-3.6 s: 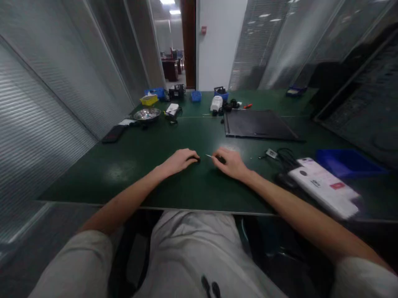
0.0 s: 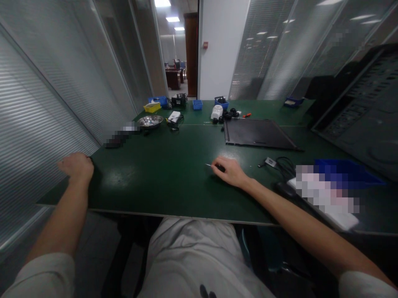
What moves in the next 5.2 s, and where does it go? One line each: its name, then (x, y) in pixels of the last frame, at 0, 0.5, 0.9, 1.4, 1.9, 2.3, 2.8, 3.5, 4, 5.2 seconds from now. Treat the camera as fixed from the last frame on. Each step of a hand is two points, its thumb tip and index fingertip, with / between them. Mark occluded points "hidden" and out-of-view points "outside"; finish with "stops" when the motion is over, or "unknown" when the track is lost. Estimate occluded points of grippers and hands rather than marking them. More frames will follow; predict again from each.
small black plastic device: hidden hidden (156, 156) (198, 168) (199, 168) stops
right hand: (213, 168)/(214, 169) (213, 168)/(214, 170) (211, 170)/(212, 170) (212, 170)/(212, 171) (211, 171)/(211, 172) (210, 172)/(210, 173) (208, 174)/(208, 174) (207, 174)/(209, 174) (206, 172)/(209, 172) (212, 167)/(214, 168)

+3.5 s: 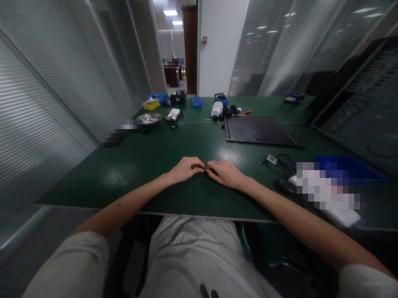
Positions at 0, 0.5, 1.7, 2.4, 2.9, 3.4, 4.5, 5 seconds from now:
small black-handled screwdriver: (212, 170) (211, 168) (217, 164) stops
small black plastic device: (200, 168) (200, 166) (199, 169) (195, 164) (106, 149) (90, 155) (90, 156) (103, 154)
left hand: (204, 171)/(205, 169) (204, 171)/(204, 169) (203, 172)/(205, 168) (198, 168)/(202, 166) (111, 152)/(110, 149) (94, 155)/(95, 156) (91, 154)/(92, 158) (89, 156)/(83, 160)
right hand: (207, 171)/(209, 172) (206, 170)/(209, 170) (212, 165)/(214, 166) stops

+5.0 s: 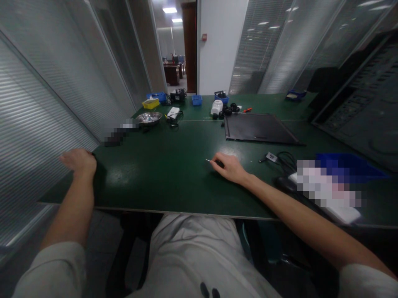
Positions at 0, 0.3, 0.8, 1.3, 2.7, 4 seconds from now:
small black-handled screwdriver: (216, 161) (216, 162) (215, 164) (215, 166) (214, 169) (212, 170)
small black plastic device: (104, 152) (111, 151) (121, 149) (198, 167) (200, 169) (201, 169)
left hand: (91, 155)/(85, 159) (92, 156)/(87, 158) (125, 150)/(124, 149) (203, 171)/(202, 171) (202, 171)/(205, 170) (198, 169)/(204, 167)
right hand: (212, 163)/(214, 165) (212, 163)/(214, 165) (210, 166)/(212, 166) (210, 167)/(212, 167) (209, 171)/(210, 172) (207, 170)/(210, 171)

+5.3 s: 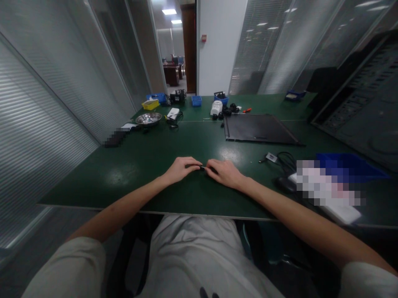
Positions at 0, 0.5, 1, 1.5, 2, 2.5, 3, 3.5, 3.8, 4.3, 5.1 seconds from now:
small black-handled screwdriver: (211, 169) (211, 171) (211, 171) (211, 170) (210, 170) (212, 170) (216, 162) stops
small black plastic device: (200, 168) (200, 170) (200, 170) (199, 169) (199, 168) (200, 169) (197, 167) (135, 151) (85, 158) (83, 158) hidden
left hand: (200, 168)/(203, 166) (202, 172)/(205, 171) (202, 172)/(205, 171) (202, 172)/(204, 170) (199, 167)/(202, 167) (198, 166)/(200, 167) (202, 171)/(204, 168) (139, 153)/(138, 150) (91, 158)/(86, 159) (87, 158)/(85, 159) (86, 159)/(84, 161)
right hand: (206, 170)/(208, 170) (205, 173)/(207, 172) (207, 173)/(208, 172) (206, 172)/(208, 171) (206, 172)/(208, 171) (207, 172)/(208, 171) (212, 164)/(213, 165) stops

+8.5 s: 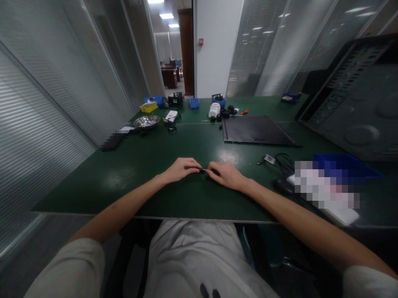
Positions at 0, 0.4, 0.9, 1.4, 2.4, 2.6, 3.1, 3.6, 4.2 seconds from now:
small black plastic device: (198, 170) (197, 170) (201, 171) (202, 172) (199, 172) (201, 170) (201, 171) (194, 168) (176, 159)
left hand: (199, 171)/(203, 170) (200, 173)/(202, 171) (201, 174)/(205, 172) (200, 175)/(206, 171) (201, 174)/(205, 172) (199, 168)/(203, 168) (195, 167)/(201, 166) (197, 172)/(200, 169) (175, 162)/(179, 158)

